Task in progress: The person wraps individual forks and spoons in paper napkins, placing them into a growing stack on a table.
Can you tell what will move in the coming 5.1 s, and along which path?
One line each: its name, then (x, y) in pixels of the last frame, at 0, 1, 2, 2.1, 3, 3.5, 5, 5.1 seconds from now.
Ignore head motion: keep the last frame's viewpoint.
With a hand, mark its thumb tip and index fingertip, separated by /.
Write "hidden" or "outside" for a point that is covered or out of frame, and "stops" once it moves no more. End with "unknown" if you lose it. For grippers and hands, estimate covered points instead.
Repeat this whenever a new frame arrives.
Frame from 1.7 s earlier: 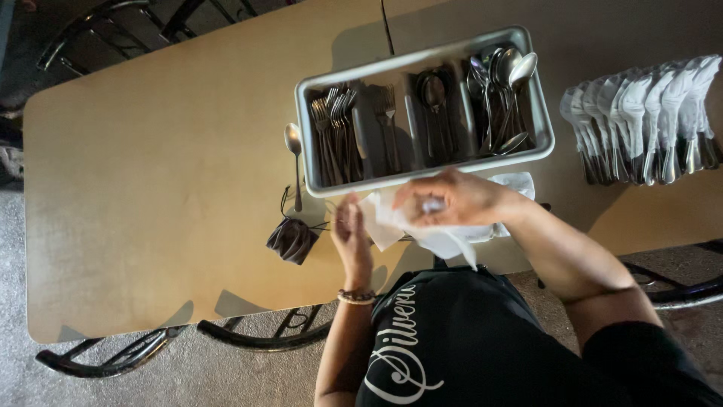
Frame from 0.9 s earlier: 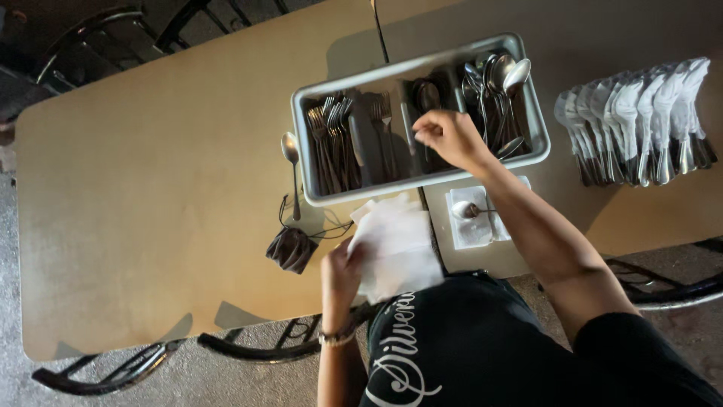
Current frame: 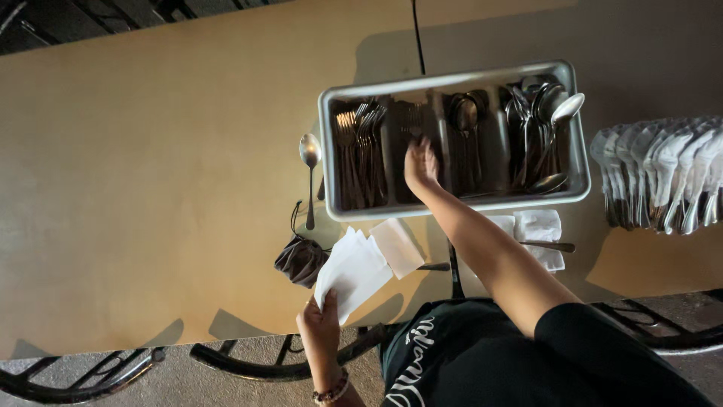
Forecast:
white paper napkin: (352, 274) (356, 274) (362, 266) (363, 261) (394, 261) (408, 248) (439, 249) (454, 275)
metal fork: (416, 133) (417, 133) (499, 109) (492, 111) (478, 137) (486, 240) (475, 326) (476, 327)
metal spoon: (469, 133) (469, 133) (469, 133) (469, 133) (475, 129) (473, 211) (453, 297) (454, 298)
left hand: (332, 291)/(333, 289) (333, 289)/(335, 282) (339, 280)/(340, 278) (341, 276)/(341, 274) (370, 272)/(369, 260) (386, 263)/(380, 248) (403, 263)/(407, 235) (406, 284)/(422, 262)
right hand: (415, 141)/(421, 141) (417, 144)/(418, 138) (493, 113)/(491, 118) (489, 117)/(488, 120) (471, 119)/(475, 121) (482, 220)/(468, 213) (458, 298)/(442, 290) (459, 301)/(442, 292)

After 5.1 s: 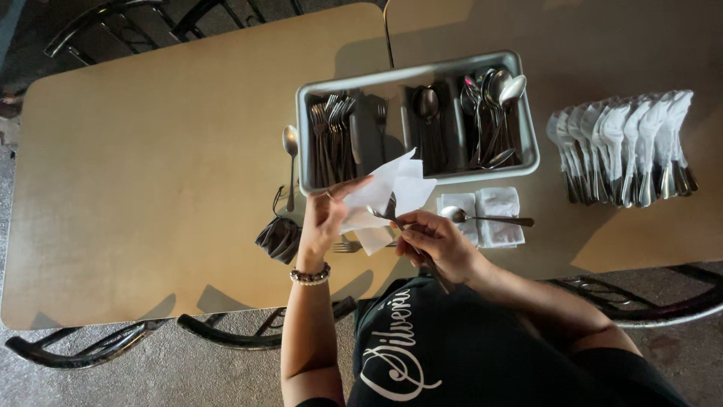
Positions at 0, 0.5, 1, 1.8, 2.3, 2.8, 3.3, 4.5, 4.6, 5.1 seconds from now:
white paper napkin: (390, 192) (395, 189) (398, 196) (401, 204) (390, 218) (398, 231) (410, 251) (479, 265) (479, 262) (484, 265)
metal fork: (407, 235) (404, 244) (397, 242) (400, 247) (403, 249) (407, 250) (426, 254) (480, 292) (493, 296) (485, 289)
metal spoon: (403, 231) (400, 238) (395, 237) (398, 242) (401, 245) (405, 245) (426, 254) (482, 293) (496, 297) (488, 290)
left hand: (348, 200)/(362, 180) (361, 186)/(365, 174) (368, 193)/(372, 180) (374, 204)/(377, 188) (375, 207)/(379, 191) (380, 208)/(383, 189) (404, 210)/(408, 186) (467, 247)/(474, 241) (446, 251)/(456, 242) (448, 260)/(472, 234)
right hand: (406, 231)/(394, 228) (401, 239)/(389, 234) (400, 248)/(392, 241) (406, 256)/(400, 256) (388, 203)/(392, 194) (394, 207)/(397, 189) (409, 218)/(422, 212) (525, 262)/(533, 262) (526, 263)/(535, 263) (517, 257)/(530, 252)

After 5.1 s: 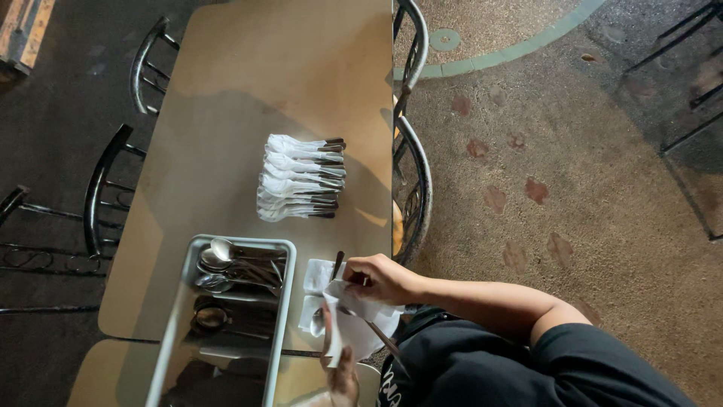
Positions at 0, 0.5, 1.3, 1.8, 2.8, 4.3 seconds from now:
white paper napkin: (359, 319) (356, 318) (377, 316) (372, 336) (292, 368) (316, 391)
metal fork: (375, 329) (376, 340) (401, 342) (388, 336) hidden hidden
metal spoon: (375, 329) (376, 340) (401, 342) (388, 336) hidden hidden
left hand: (352, 347)/(333, 319) (354, 343)/(345, 308) outside (357, 311)/(360, 322) (287, 355)/(284, 346) (310, 364)/(301, 362)
right hand: (352, 294)/(350, 282) (360, 335)/(340, 290) (352, 291)/(360, 281) (338, 318)/(334, 298) (338, 379)/(295, 361) (331, 361)/(325, 367)

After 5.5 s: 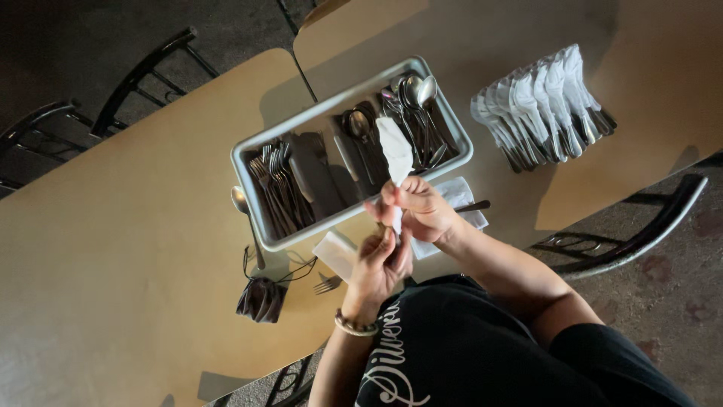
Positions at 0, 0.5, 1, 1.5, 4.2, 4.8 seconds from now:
white paper napkin: (394, 153) (398, 142) (384, 141) (293, 220) (350, 203) (348, 215)
metal fork: (398, 209) (383, 196) (378, 200) (347, 237) (393, 218) (397, 217)
metal spoon: (398, 209) (383, 196) (378, 200) (347, 237) (393, 218) (397, 217)
left hand: (394, 232)/(406, 232) (379, 232)/(386, 228) (366, 235)/(387, 235) (321, 223)/(337, 231) (400, 190)/(388, 219) (404, 190)/(392, 217)
right hand: (402, 192)/(391, 202) (382, 187)/(373, 190) (384, 190)/(374, 195) (359, 237)/(356, 251) (444, 233)/(440, 221) (451, 212)/(436, 231)

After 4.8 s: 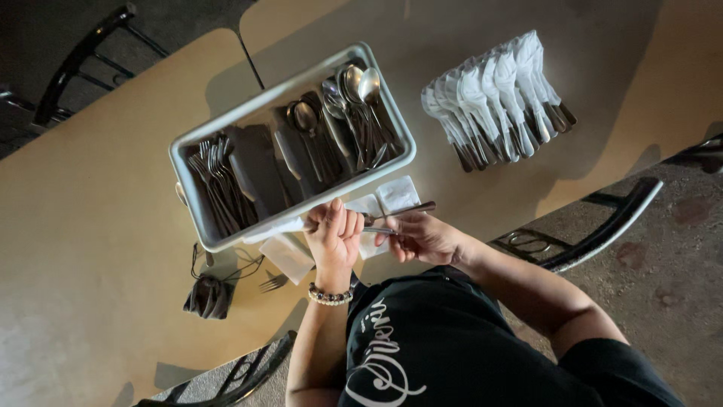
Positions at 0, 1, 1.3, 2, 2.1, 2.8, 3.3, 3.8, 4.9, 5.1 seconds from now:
white paper napkin: (275, 231) (442, 116) (516, 75) (512, 63) stops
metal fork: (333, 227) (467, 154) (534, 108) hidden hidden hidden hidden hidden hidden hidden
metal spoon: (333, 227) (467, 154) (534, 108) hidden hidden hidden hidden hidden hidden hidden
white paper napkin: (287, 258) (287, 258) (287, 258) (287, 258) (287, 258) (282, 254) (234, 257) (222, 261) (231, 268) (231, 265)
left hand: (335, 201)/(325, 229) (377, 201)/(365, 175) (317, 212)/(307, 197) (258, 257)/(251, 254) (263, 262)/(259, 260) (288, 252)/(262, 253) (251, 258)/(232, 251) (246, 269)/(229, 266) (271, 267)/(275, 269) (266, 268)/(269, 265)
right hand: (392, 219)/(379, 238) (466, 151)/(464, 147) (525, 107)/(529, 103) (518, 107)/(526, 100) (513, 111)/(518, 106) (351, 225)/(347, 222) (273, 263)/(268, 233) (275, 251)/(257, 245) (263, 297)/(248, 253) (270, 275)/(260, 250)

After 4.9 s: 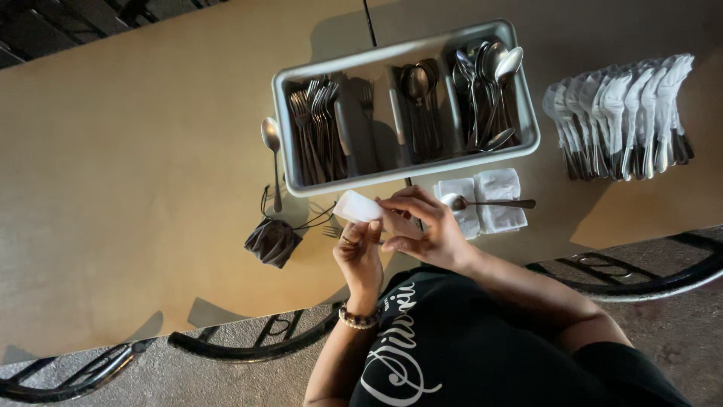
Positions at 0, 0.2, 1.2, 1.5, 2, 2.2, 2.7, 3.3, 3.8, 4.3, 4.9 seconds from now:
white paper napkin: (368, 213) (366, 209) (377, 209) (405, 182) (392, 213) (386, 217) (384, 215) (371, 207) (388, 214) (426, 231) (433, 214)
left hand: (376, 223)/(380, 228) (375, 223)/(378, 222) (343, 232)/(352, 220) (356, 229)/(355, 223) (390, 236)/(383, 214) (392, 226)/(387, 216) (383, 226)/(384, 222) (379, 223)/(381, 219) (385, 227)/(386, 226) (345, 204)/(343, 189) (389, 211)/(393, 209)
right hand: (384, 251)/(381, 203) (387, 232)/(383, 203) (410, 184)/(403, 179) (445, 157)/(432, 149) (407, 194)/(395, 172) (396, 211)/(385, 195) (393, 212)/(387, 197) (387, 249)/(378, 199) (402, 205)/(399, 185) (408, 218)/(394, 178) (471, 167)/(468, 153)

